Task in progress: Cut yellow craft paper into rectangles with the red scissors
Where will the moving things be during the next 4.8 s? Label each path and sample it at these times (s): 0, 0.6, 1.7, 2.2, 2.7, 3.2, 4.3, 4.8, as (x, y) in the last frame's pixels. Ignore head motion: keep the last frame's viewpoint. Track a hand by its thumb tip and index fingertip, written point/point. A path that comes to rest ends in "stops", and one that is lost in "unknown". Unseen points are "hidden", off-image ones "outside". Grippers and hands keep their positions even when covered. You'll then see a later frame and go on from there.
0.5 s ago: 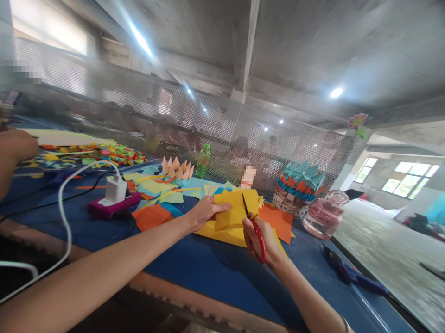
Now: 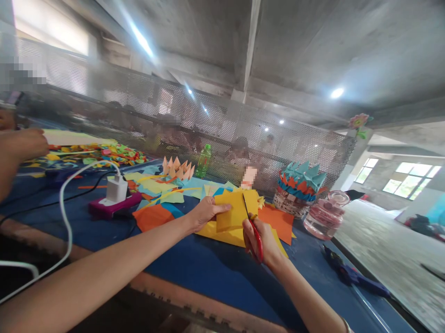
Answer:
red-handled scissors: (253, 228) (256, 229) (255, 228) (256, 228) (265, 225) (273, 245) stops
yellow paper rectangle: (230, 211) (231, 213) (231, 214) (231, 215) (230, 211) (229, 211) (258, 198) (251, 203)
small yellow paper scrap: hidden hidden hidden hidden hidden hidden (232, 198) (176, 186)
left hand: (236, 208)/(237, 206) (236, 210)/(237, 209) (236, 209)/(236, 210) (237, 213)/(237, 211) (234, 207)/(232, 207) (233, 208)/(230, 209) (228, 204)/(224, 206) (168, 181)/(167, 174)
right hand: (242, 218)/(249, 239) (244, 217)/(250, 239) (244, 218)/(249, 234) (246, 216)/(250, 235) (255, 209)/(255, 221) (259, 217)/(256, 217) (259, 210)/(259, 216) (254, 213)/(255, 219)

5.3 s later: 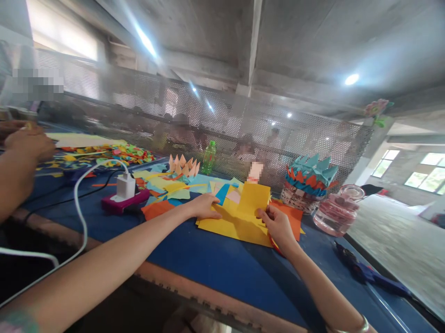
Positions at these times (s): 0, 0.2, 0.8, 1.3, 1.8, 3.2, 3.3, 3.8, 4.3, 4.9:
yellow paper rectangle: (253, 202) (252, 202) (253, 201) (252, 201) (254, 202) (232, 207) (235, 210) (269, 203) (260, 207) (251, 232)
stack of yellow paper rectangles: (245, 235) (245, 235) (245, 235) (227, 228) (215, 291) (218, 289) (221, 266) (237, 245) (236, 273) (236, 273)
left hand: (221, 216)/(221, 207) (222, 217)/(222, 208) (225, 205)/(226, 203) (222, 220)/(223, 217) (239, 231)/(245, 218) (232, 200)/(225, 203) (234, 202)/(228, 205) (239, 235)/(241, 225) (241, 238)/(238, 242) (219, 216)/(217, 208)
right hand: (258, 210)/(258, 215) (257, 210)/(258, 215) (257, 210)/(258, 213) (257, 210)/(259, 215) (259, 208)/(259, 211) (221, 263)/(232, 258) (230, 239)/(237, 245) (275, 199)/(270, 202) (269, 202)/(269, 209) (258, 218)/(260, 227)

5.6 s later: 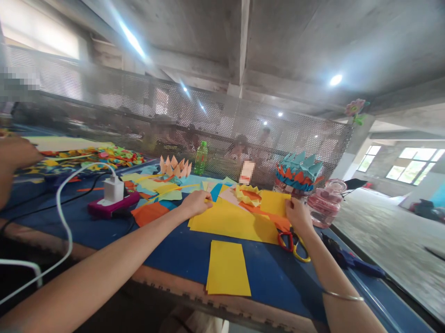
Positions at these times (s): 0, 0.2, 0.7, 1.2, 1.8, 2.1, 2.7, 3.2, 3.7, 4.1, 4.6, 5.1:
yellow paper rectangle: (275, 203) (276, 196) (264, 212) (246, 225) (245, 227) (249, 221) (230, 212) (220, 209) stops
long yellow paper strip: (234, 222) (235, 220) (233, 217) (225, 214) (223, 215) (228, 207) (219, 203) (216, 207) (221, 208) (220, 212) stops
left hand: (211, 205)/(211, 204) (212, 199)/(213, 201) (213, 200)/(216, 201) (215, 198)/(218, 199) (215, 197)/(218, 192) (217, 192)/(216, 186) (221, 201)/(224, 201) (222, 203)/(224, 202) (222, 198)/(218, 202) (225, 201)/(227, 198) (225, 198)/(224, 200) (225, 197)/(222, 201)
right hand: (287, 203)/(285, 208) (284, 196)/(284, 204) (266, 204)/(269, 211) (250, 213)/(247, 216) (248, 214)/(246, 217) (255, 208)/(251, 210) (237, 199)/(231, 201) (225, 196)/(225, 198) (227, 194)/(226, 197) (223, 196)/(223, 198) (224, 195)/(224, 196) (225, 195)/(225, 193)

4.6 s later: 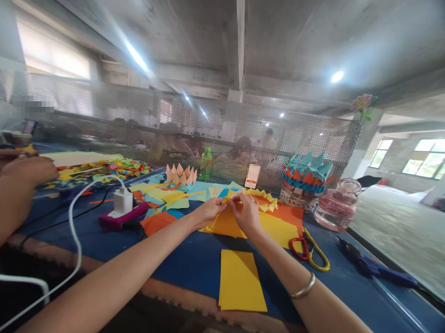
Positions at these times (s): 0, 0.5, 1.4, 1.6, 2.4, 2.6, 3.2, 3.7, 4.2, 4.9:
left hand: (233, 204)/(232, 206) (233, 203)/(230, 207) (235, 206)/(233, 209) (236, 218)/(236, 211) (235, 218)/(239, 211) (234, 217)/(237, 211) (234, 218)/(238, 211) (235, 217)/(237, 214) (236, 217)/(232, 216) (234, 223)/(235, 216)

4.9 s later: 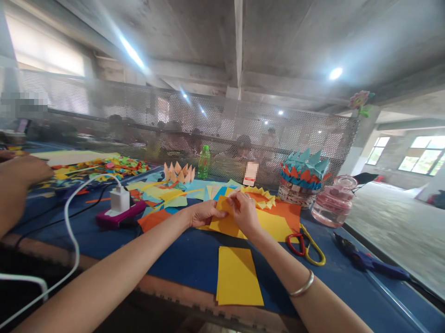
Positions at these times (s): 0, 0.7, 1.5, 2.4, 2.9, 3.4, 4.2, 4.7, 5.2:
red-handled scissors: (302, 242) (302, 242) (303, 245) (237, 219) (231, 213) (236, 215) (234, 216) (237, 217) (237, 218)
yellow paper rectangle: (226, 216) (223, 210) (222, 193) (213, 183) (217, 184) (219, 189) stops
long yellow paper strip: (234, 223) (244, 215) (245, 190) (233, 172) (240, 173) (246, 177) stops
left hand: (231, 220)/(232, 214) (226, 213)/(225, 211) (222, 197)/(223, 194) (212, 187)/(214, 184) (218, 190)/(221, 186) (224, 192)/(224, 188) stops
right hand: (229, 199)/(228, 202) (254, 208)/(256, 211) (295, 226)/(303, 229) (238, 221)/(243, 214) (239, 207)/(239, 215) (240, 211)/(239, 217) (239, 211)/(240, 218) stops

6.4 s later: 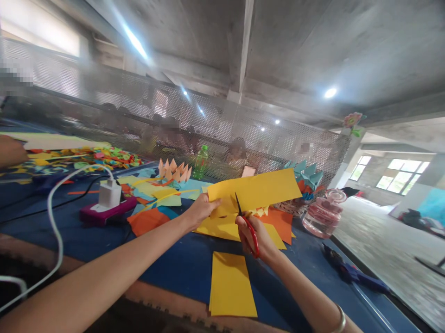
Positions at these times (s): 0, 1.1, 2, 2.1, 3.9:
yellow paper rectangle: (222, 198) (224, 201) (224, 202) (224, 202) (229, 208)
long yellow paper strip: (254, 191) (255, 195) (256, 195) (256, 195) (245, 234)
left hand: (230, 200)/(230, 197) (232, 204)/(232, 200) (233, 204)/(234, 202) (234, 204)/(234, 202) (235, 211)/(238, 207)

